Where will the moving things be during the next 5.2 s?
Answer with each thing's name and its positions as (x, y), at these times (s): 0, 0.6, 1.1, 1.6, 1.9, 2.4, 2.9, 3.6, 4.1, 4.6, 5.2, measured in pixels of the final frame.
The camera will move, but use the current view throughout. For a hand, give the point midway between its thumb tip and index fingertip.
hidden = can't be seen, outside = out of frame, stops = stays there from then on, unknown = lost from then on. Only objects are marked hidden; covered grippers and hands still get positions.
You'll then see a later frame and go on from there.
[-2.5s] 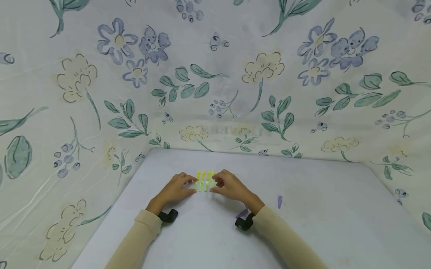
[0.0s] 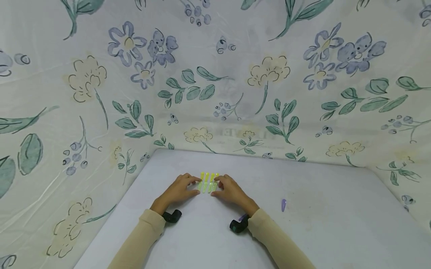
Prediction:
purple hair clip: (242, 218) (242, 218) (242, 218) (242, 218) (242, 218) (246, 215) (246, 214) (246, 214) (246, 214) (246, 214) (241, 209)
left hand: (196, 187) (196, 186) (202, 182) (228, 201) (239, 213) (243, 218) (243, 218) (243, 217) (243, 217) (243, 217) (238, 212)
right hand: (208, 188) (208, 186) (226, 182) (258, 196) (271, 200) (280, 203) stops

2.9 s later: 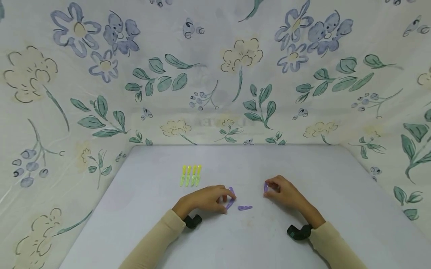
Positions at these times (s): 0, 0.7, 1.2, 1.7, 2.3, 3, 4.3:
purple hair clip: (266, 188) (266, 189) (266, 189) (266, 190) (266, 189) (253, 184) (195, 191)
purple hair clip: (230, 203) (230, 203) (230, 203) (230, 203) (225, 199) (199, 186) (176, 190)
left hand: (227, 207) (227, 206) (227, 206) (227, 206) (222, 201) (195, 189) (172, 193)
right hand: (261, 189) (261, 191) (262, 191) (262, 191) (261, 190) (248, 185) (189, 194)

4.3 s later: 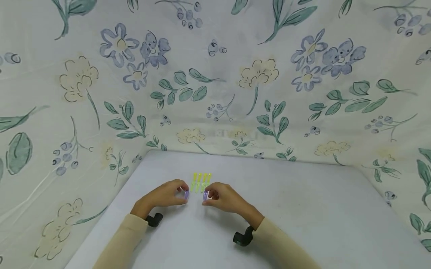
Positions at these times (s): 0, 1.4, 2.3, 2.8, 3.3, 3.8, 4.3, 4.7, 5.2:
purple hair clip: (205, 197) (196, 196) stops
right hand: (199, 199) (190, 198) (190, 198) (190, 198) (189, 195) (206, 192) (233, 197) (239, 201) (237, 203)

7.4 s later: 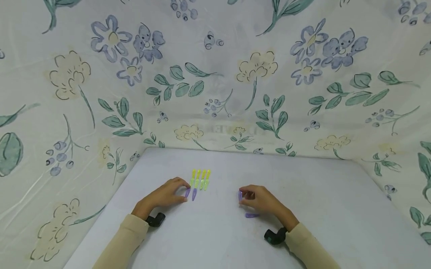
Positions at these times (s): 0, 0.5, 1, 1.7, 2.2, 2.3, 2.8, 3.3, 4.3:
purple hair clip: (240, 196) (239, 194) (231, 189) (214, 184) (206, 181) (204, 182) (201, 186) (199, 190) (200, 193)
right hand: (235, 198) (233, 195) (226, 191) (208, 185) (200, 183) (199, 183) (195, 187) (194, 191) (195, 195)

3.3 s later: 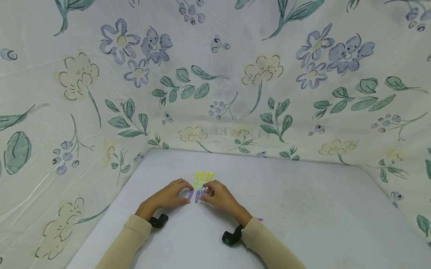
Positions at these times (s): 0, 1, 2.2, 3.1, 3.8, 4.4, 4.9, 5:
right hand: (197, 193) (198, 197) (197, 194) (245, 209) (248, 219) (252, 223) stops

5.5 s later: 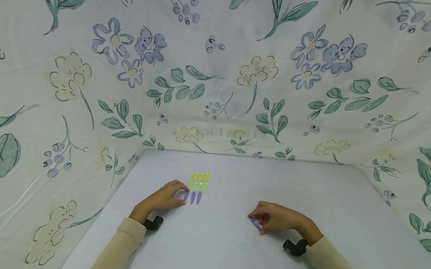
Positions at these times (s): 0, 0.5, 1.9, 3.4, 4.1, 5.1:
purple hair clip: (256, 223) (254, 220) (220, 196) (203, 196) stops
right hand: (250, 226) (249, 222) (214, 198) (197, 198) (196, 199) (202, 194)

